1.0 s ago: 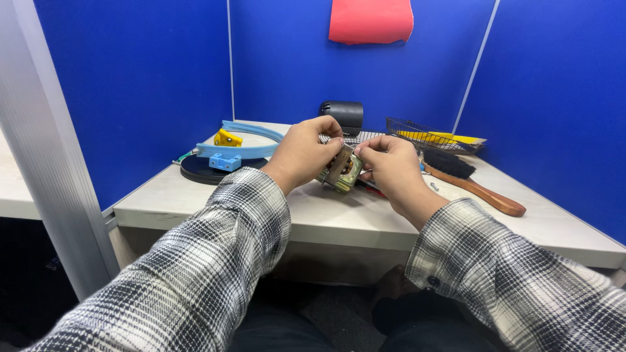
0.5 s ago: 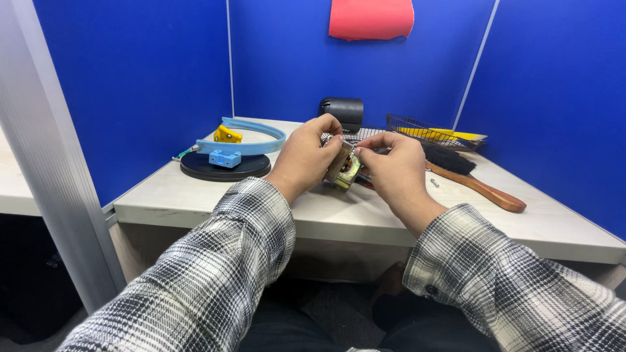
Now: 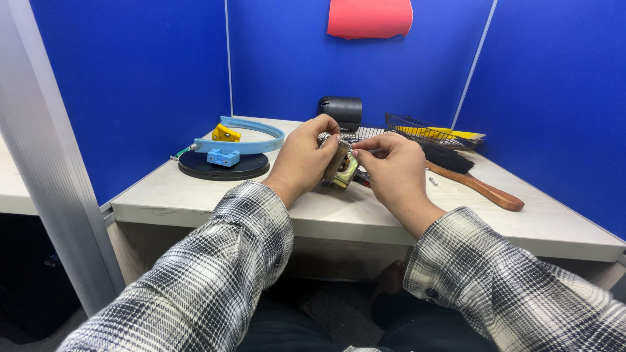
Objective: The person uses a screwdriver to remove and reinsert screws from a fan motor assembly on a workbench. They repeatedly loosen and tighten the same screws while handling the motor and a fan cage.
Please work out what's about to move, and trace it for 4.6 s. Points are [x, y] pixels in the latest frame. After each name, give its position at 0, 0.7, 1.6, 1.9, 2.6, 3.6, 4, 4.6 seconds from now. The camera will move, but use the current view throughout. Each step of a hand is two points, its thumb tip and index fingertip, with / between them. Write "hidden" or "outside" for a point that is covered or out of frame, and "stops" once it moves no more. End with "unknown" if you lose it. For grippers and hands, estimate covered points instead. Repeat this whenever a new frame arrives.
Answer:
metal fan motor: [339, 165] [339, 165] [343, 156] [350, 158] hidden [349, 157] stops
left hand: [337, 136]/[335, 136] [336, 136]/[333, 136] [340, 130]/[338, 131] [352, 142]/[349, 143] [355, 146]/[355, 143] [346, 138]/[347, 140] stops

